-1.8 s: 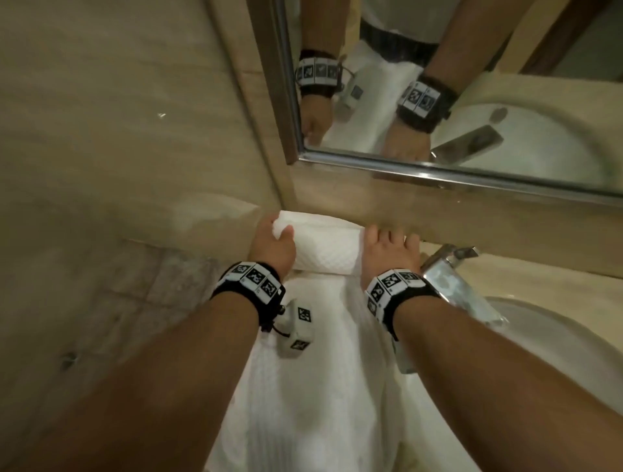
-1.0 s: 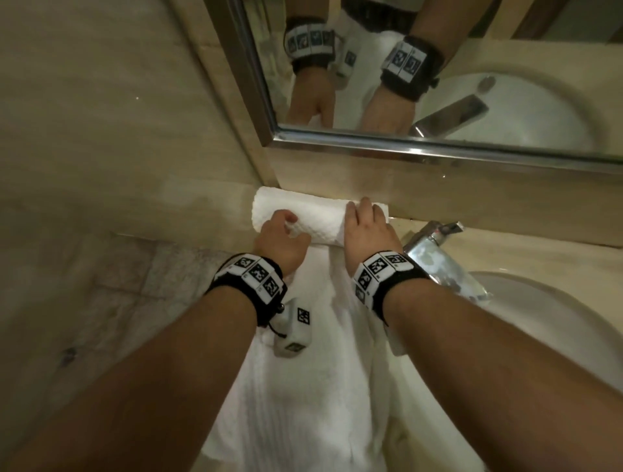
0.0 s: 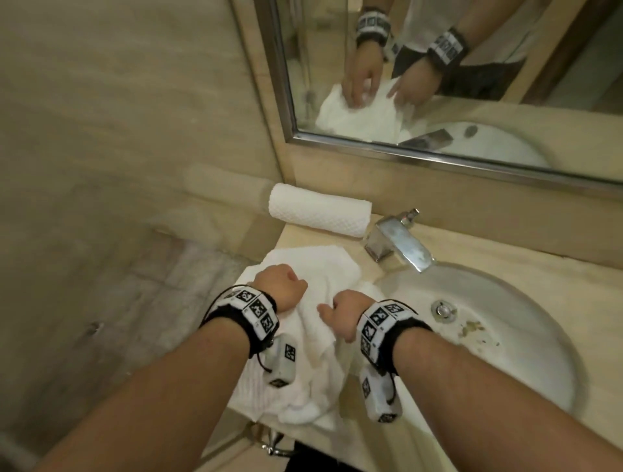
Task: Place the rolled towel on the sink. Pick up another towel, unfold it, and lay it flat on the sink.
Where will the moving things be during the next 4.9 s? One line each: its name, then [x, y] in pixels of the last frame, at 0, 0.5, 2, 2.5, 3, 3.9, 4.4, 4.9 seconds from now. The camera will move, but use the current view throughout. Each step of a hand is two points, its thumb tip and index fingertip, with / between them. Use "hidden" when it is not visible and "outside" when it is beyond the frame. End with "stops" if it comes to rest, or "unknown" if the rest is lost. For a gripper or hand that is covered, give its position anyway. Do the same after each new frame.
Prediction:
white waffle-weave towel: [310, 316] [300, 312] outside hidden outside outside outside outside
left hand: [306, 282]/[297, 290] [289, 348]/[286, 330] unknown
right hand: [319, 304]/[338, 317] [324, 327]/[342, 342] unknown

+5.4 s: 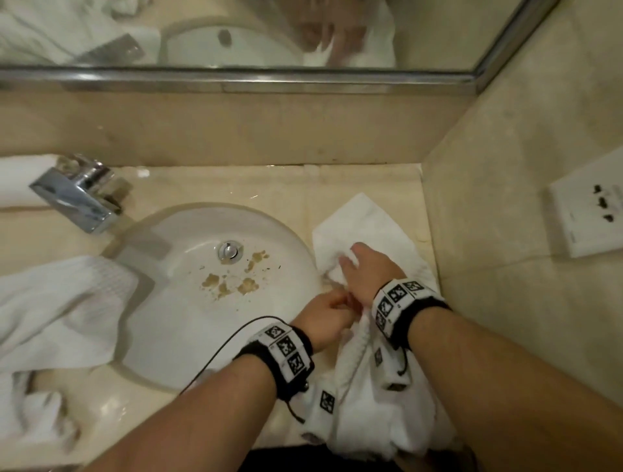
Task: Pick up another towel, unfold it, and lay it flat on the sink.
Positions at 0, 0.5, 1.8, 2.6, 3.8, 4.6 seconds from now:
white waffle-weave towel: [375, 326] [377, 325] [337, 325] [319, 319] [368, 310] [353, 304]
left hand: [355, 318]/[359, 311] [369, 286]/[370, 275] [262, 323]/[258, 311] [223, 269]/[213, 281] [329, 291]/[316, 301] [314, 229]/[306, 237]
right hand: [339, 255]/[351, 263] [400, 239]/[400, 263] [357, 278]/[377, 244] [351, 258]/[370, 228] [338, 347]/[365, 340] [384, 335]/[394, 320]

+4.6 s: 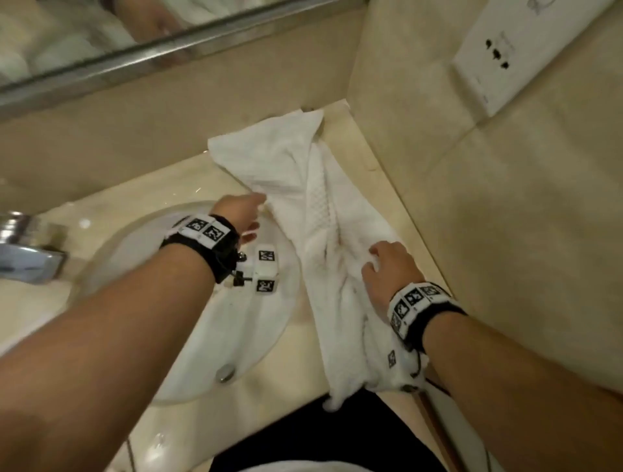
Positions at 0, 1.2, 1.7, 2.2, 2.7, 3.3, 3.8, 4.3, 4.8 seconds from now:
white waffle-weave towel: [331, 248] [292, 275] [315, 280] [316, 297] [356, 305] [352, 286] [331, 272] [343, 281] [341, 297]
left hand: [267, 194]/[263, 205] [244, 260]/[241, 270] [265, 354]/[220, 369] [283, 407]/[274, 412] [423, 448]/[418, 436] [354, 376]/[345, 381] [321, 331]/[315, 339] [300, 254]/[269, 247] [290, 255]/[268, 235]
right hand: [368, 264]/[373, 248] [295, 269]/[298, 239] [382, 335]/[372, 298] [385, 352]/[373, 321] [421, 315]/[415, 321] [450, 373]/[449, 349] [371, 299]/[363, 274] [363, 274]/[374, 275] [370, 233]/[389, 226]

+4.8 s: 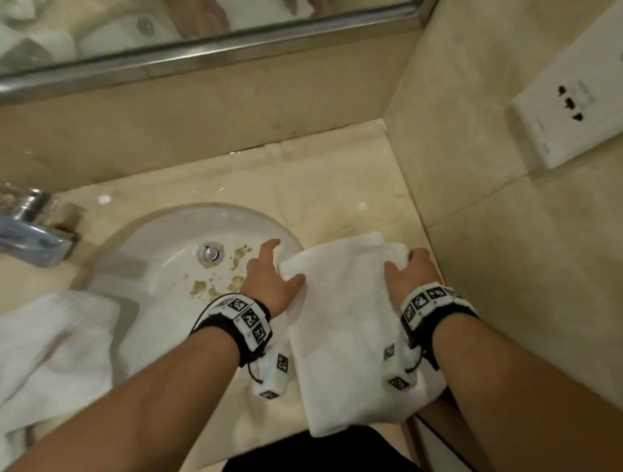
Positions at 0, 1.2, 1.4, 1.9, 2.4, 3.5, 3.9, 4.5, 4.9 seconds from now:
white waffle-weave towel: [349, 326] [351, 337] [358, 337] [364, 338] [362, 339] [347, 298] [347, 299] [345, 301] [348, 294]
left hand: [302, 273]/[282, 248] [277, 281]/[278, 285] [279, 273]/[277, 281] [304, 262]/[292, 272] [296, 276]/[282, 289] [287, 242]/[275, 258] [307, 288]/[299, 299] [297, 274]/[279, 268] [288, 216]/[281, 211]
right hand: [389, 262]/[409, 258] [366, 266]/[366, 259] [387, 257]/[395, 251] [403, 252]/[408, 258] [399, 264]/[405, 260] [401, 243]/[401, 244] [393, 274]/[412, 278] [398, 259]/[406, 257] [382, 199]/[385, 199]

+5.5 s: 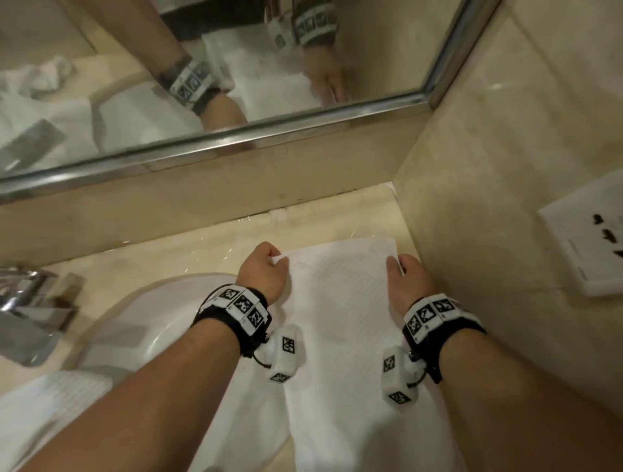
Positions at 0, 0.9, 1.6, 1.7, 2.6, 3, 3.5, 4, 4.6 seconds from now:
white waffle-weave towel: [346, 355] [334, 353] [352, 383] [350, 380] [337, 372] [336, 374] [342, 378] [347, 373] [348, 373]
left hand: [283, 255]/[279, 258] [270, 270]/[251, 286] [290, 320]/[278, 334] [281, 295]/[275, 309] [291, 344]/[274, 361] [273, 361]/[282, 363] [282, 344]/[276, 356] [306, 349]/[304, 370] [306, 356]/[297, 367]
right hand: [392, 255]/[391, 271] [381, 255]/[389, 262] [391, 294]/[407, 306] [389, 271]/[401, 282] [390, 334]/[404, 337] [381, 336]/[390, 342] [382, 337]/[392, 341] [389, 339]/[401, 342] [389, 339]/[402, 344]

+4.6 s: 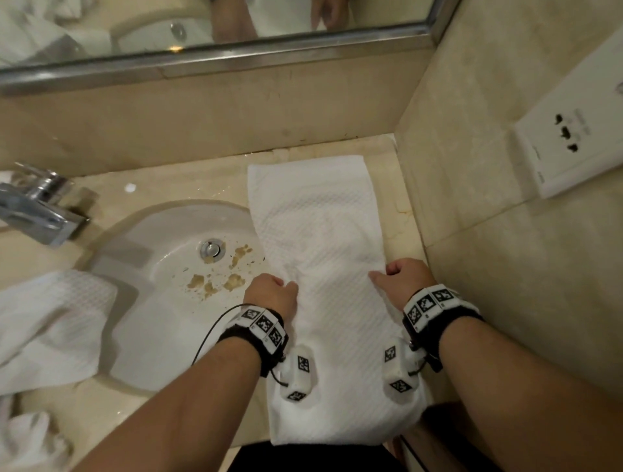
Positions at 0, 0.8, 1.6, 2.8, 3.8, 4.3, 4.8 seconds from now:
white waffle-weave towel: [331, 300] [325, 300] [327, 288] [315, 293] [319, 295] stops
left hand: [294, 282]/[285, 294] [263, 277]/[256, 283] [260, 195]/[261, 207] [279, 303]/[266, 310] [263, 236]/[270, 244] [286, 321]/[262, 339] [251, 320]/[236, 319]
right hand: [372, 271]/[383, 277] [370, 272]/[388, 275] [369, 191]/[380, 209] [371, 286]/[381, 312] [385, 247]/[400, 253] [381, 322]/[399, 324] [371, 320]/[378, 321]

